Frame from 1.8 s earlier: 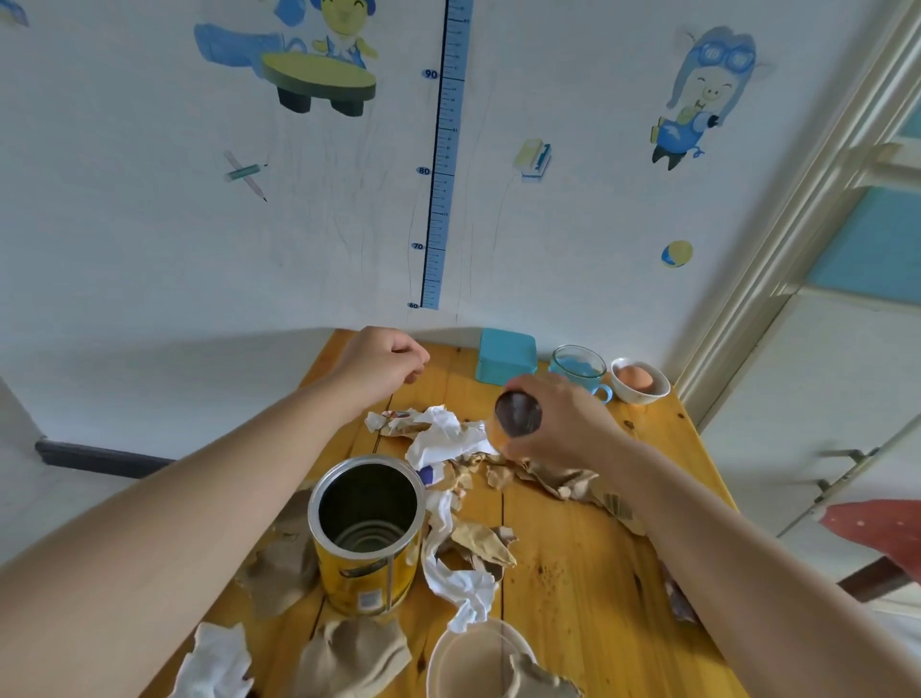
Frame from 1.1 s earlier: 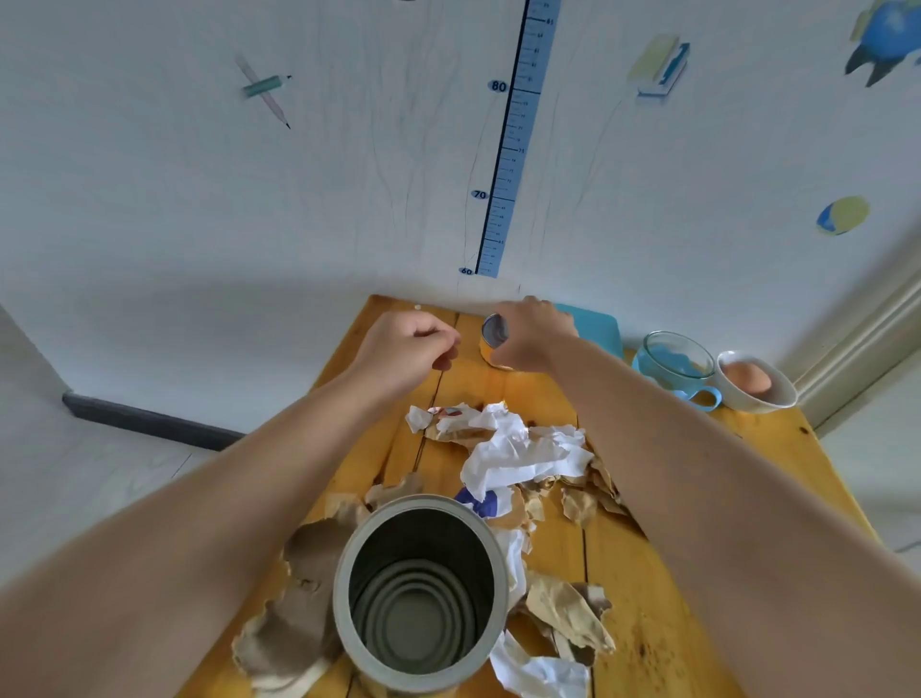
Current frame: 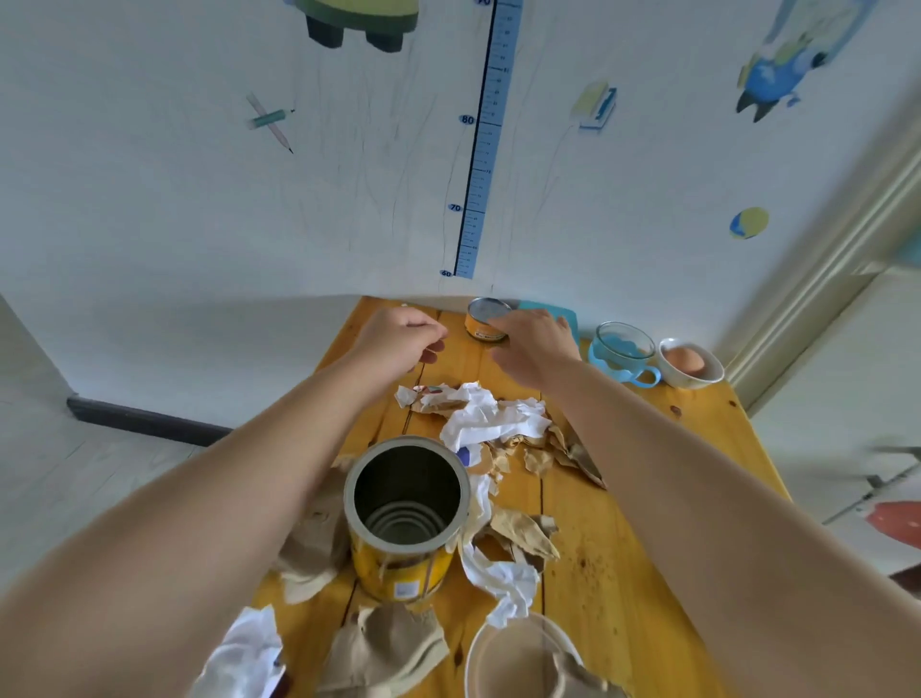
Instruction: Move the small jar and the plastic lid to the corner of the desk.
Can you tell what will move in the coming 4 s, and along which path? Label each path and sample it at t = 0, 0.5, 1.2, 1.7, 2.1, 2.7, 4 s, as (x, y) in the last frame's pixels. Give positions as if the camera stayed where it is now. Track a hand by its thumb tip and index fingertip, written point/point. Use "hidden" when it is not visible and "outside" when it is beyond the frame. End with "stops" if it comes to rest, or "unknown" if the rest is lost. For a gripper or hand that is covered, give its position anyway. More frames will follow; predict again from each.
clear round plastic lid: (521, 662) (521, 662) (512, 643) (556, 543) (551, 507) (442, 452) (408, 470)
left hand: (442, 325)/(454, 332) (380, 366)/(403, 374) (351, 442)/(363, 417) (352, 455)/(367, 431) (354, 437)/(377, 435) (384, 459)/(389, 422) (355, 448)/(371, 419)
right hand: (503, 347)/(491, 326) (525, 464)/(521, 449) (572, 593)/(574, 633) (613, 515)/(612, 521) (627, 485)/(630, 486) (508, 483)/(492, 457) (466, 468)/(462, 476)

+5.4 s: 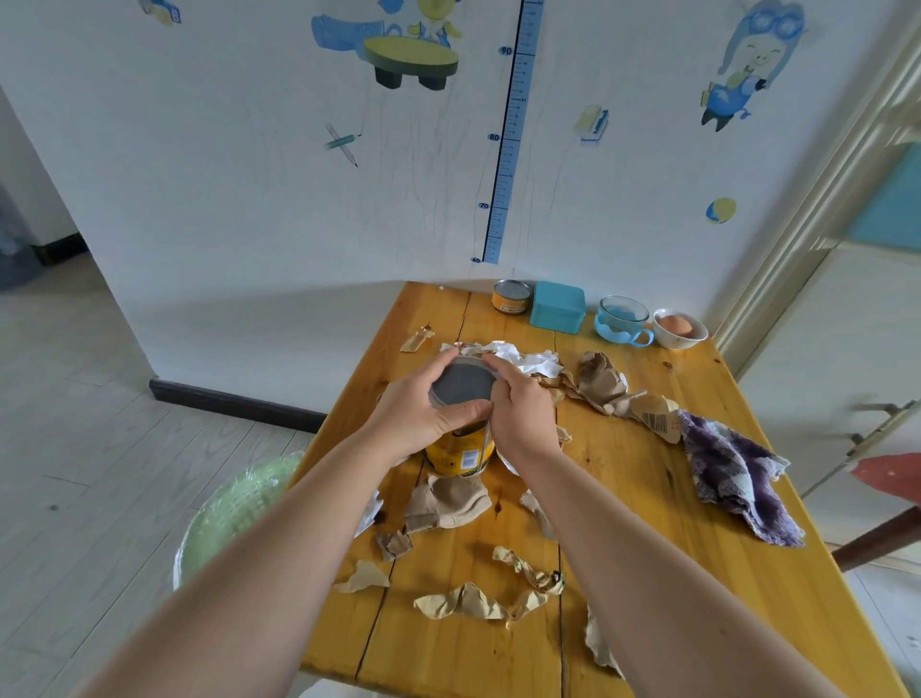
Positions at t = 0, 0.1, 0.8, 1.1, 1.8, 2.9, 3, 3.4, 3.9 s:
clear round plastic lid: (463, 383) (464, 383) (467, 387) (467, 385) (480, 321) (459, 257) (458, 252) stops
large yellow canister: (460, 435) (461, 437) (462, 429) (462, 425) (473, 360) (459, 282) (459, 278) stops
left hand: (491, 400)/(458, 339) (492, 397)/(454, 339) (438, 366)/(456, 354) (444, 360)/(452, 361) (460, 365)/(446, 315) (467, 282)/(438, 266) (466, 279)/(438, 269) (471, 277)/(441, 276) (489, 281)/(492, 287)
right hand: (505, 371)/(489, 346) (506, 371)/(489, 346) (505, 380)/(482, 380) (505, 377)/(486, 384) (465, 379)/(493, 323) (466, 293)/(471, 282) (476, 293)/(479, 280) (521, 294)/(519, 285) (585, 310)/(575, 303)

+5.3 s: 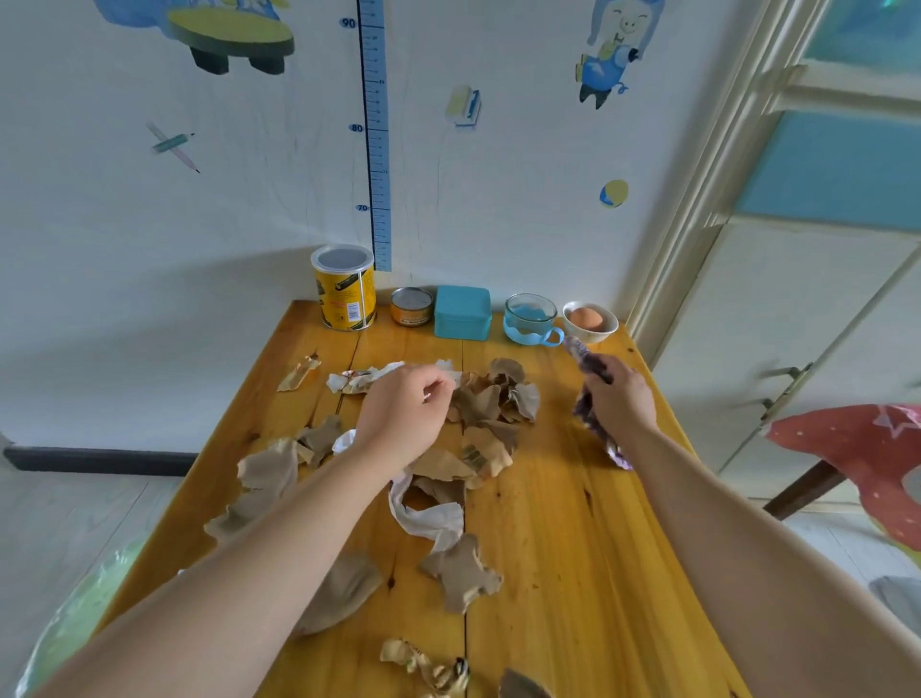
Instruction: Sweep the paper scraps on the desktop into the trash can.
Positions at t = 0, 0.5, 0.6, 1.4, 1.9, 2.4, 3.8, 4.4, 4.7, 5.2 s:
purple and white cloth: (594, 403) (512, 385) (502, 391) (399, 374) (377, 342) (351, 383) (485, 410) (507, 397) (478, 381) (530, 395)
pile of brown and white paper scraps: (432, 475) (433, 482) (435, 483) (420, 512) (433, 509) (430, 514) (415, 506) (410, 500) (413, 497) (399, 491)
left hand: (446, 372)/(455, 375) (402, 367)/(416, 370) (393, 367)/(406, 369) (274, 373)/(291, 375) (228, 387)/(248, 401) (238, 397)/(256, 415) (220, 406)/(227, 410) (219, 405)/(231, 416) (230, 401)/(239, 404) (233, 406)/(239, 398)
right hand: (592, 370)/(580, 360) (522, 374)/(497, 364) (518, 387)/(490, 379) (402, 361)/(373, 359) (353, 315)/(323, 319) (340, 367)/(314, 380) (464, 400)/(440, 373) (496, 372)/(482, 352) (462, 363)/(443, 344) (527, 386)/(501, 347)

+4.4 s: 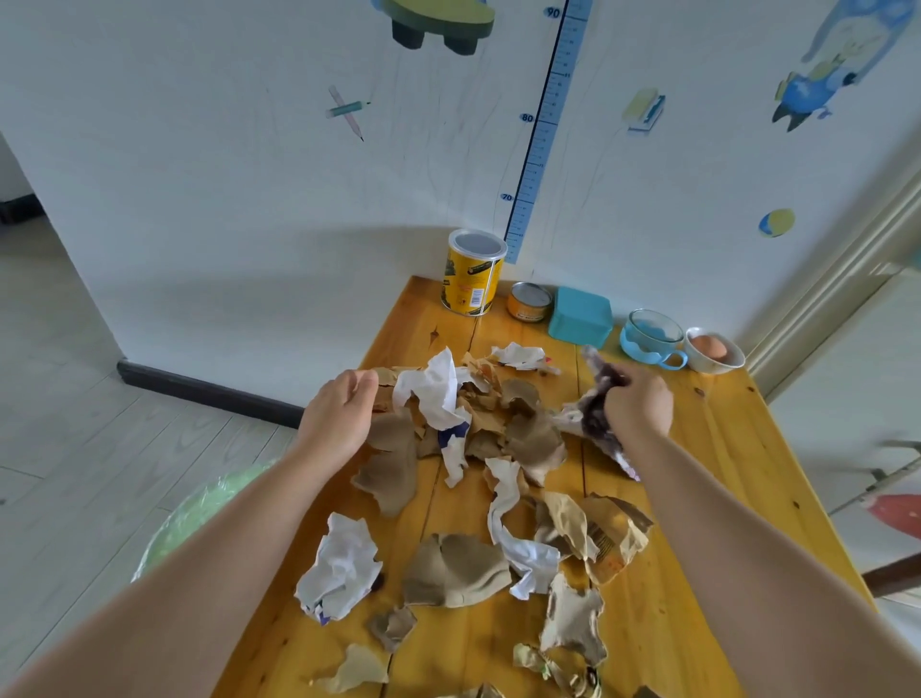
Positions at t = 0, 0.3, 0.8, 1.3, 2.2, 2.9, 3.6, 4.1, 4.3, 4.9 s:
purple and white cloth: (597, 410) (565, 386) (630, 419) (630, 550) (610, 539) (642, 681) (618, 664) (518, 668) (503, 650) (514, 643)
pile of brown and white paper scraps: (472, 489) (472, 485) (466, 484) (466, 485) (456, 473) (457, 479) (451, 485) (446, 475) (444, 466) (438, 462)
left hand: (371, 365)/(369, 377) (378, 364)/(377, 367) (388, 369)/(383, 362) (368, 422)/(360, 440) (383, 436)/(375, 420) (367, 497)/(349, 473) (357, 523)/(345, 484) (345, 535)/(336, 498) (345, 530)/(331, 489) (278, 510)/(297, 485)
right hand: (623, 385)/(607, 362) (583, 369)/(562, 346) (667, 407)/(639, 362) (659, 536)/(637, 487) (645, 510)/(632, 470) (675, 655)/(659, 593) (667, 623)/(649, 556) (552, 633)/(539, 577) (536, 619)/(526, 556) (557, 593)/(551, 547)

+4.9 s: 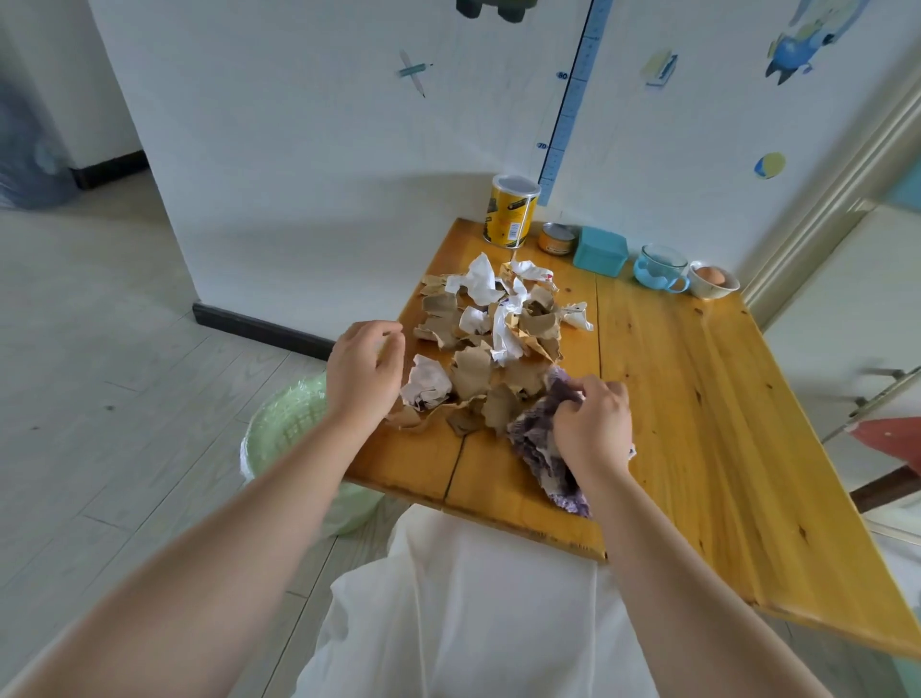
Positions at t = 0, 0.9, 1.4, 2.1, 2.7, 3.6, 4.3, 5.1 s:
purple and white cloth: (547, 439) (472, 393) (467, 391) (459, 393) (461, 392) (464, 422) (364, 395) (516, 368)
green trash basket with plastic liner: (295, 439) (312, 432) (320, 438) (304, 421) (291, 383) (287, 370) (295, 359) (317, 338)
pile of brown and white paper scraps: (486, 343) (488, 318) (488, 318) (488, 318) (488, 318) (483, 325) (490, 322) (486, 309)
left hand: (393, 330)/(399, 324) (255, 458)/(256, 459) (285, 491)/(263, 504) (274, 458)/(269, 448) (249, 435)/(243, 425) (245, 420)/(235, 412) (255, 421)/(250, 402) (283, 383)/(275, 372)
right hand: (579, 401)/(575, 380) (498, 362)/(482, 340) (481, 363)/(459, 346) (476, 360)/(456, 348) (474, 357)/(465, 337) (475, 389)/(461, 363) (375, 360)/(362, 346) (536, 335)/(533, 311)

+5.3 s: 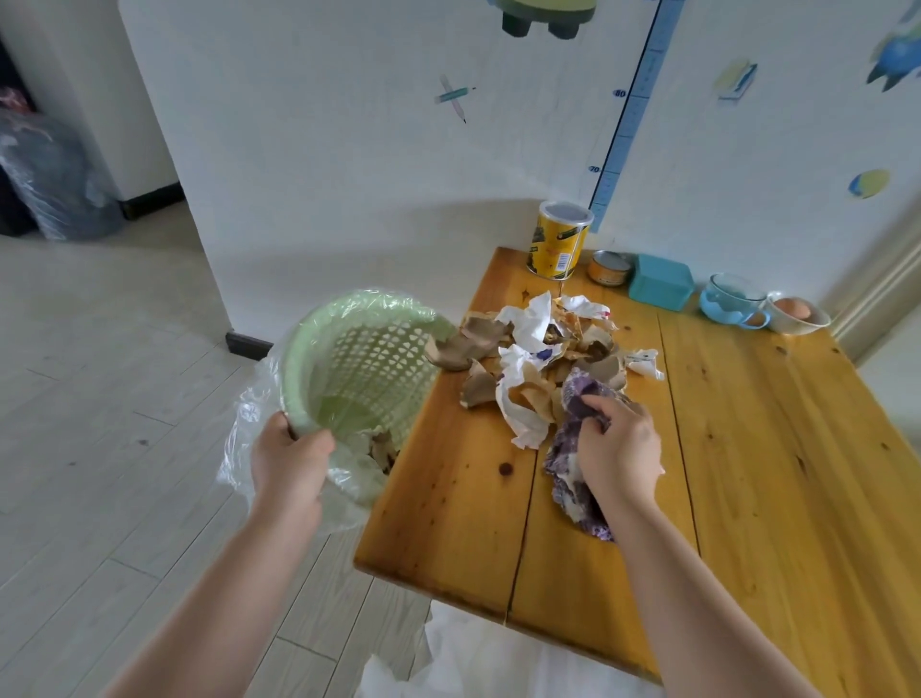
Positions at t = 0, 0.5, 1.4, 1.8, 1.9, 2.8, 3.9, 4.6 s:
purple and white cloth: (576, 450) (517, 443) (409, 412) (545, 423) (550, 441) (470, 380) (471, 347) (431, 334)
green trash basket with plastic liner: (360, 391) (365, 383) (372, 369) (382, 363) (383, 364) (395, 348) (399, 322) (391, 321)
pile of brown and white paper scraps: (544, 363) (529, 358) (557, 346) (554, 337) (559, 340) (553, 332) (577, 336) (580, 337)
left hand: (323, 444)/(311, 437) (330, 431)/(323, 419) (339, 425)/(335, 407) (346, 411)/(342, 401) (349, 413)/(344, 401) (358, 385)/(349, 373) (351, 349)/(350, 338) (351, 353)/(356, 339)
right hand: (599, 419)/(589, 389) (535, 407)/(513, 382) (419, 372)/(398, 356) (575, 382)/(565, 355) (582, 403)/(576, 375) (487, 354)/(474, 337) (483, 314)/(480, 310) (452, 300)/(431, 284)

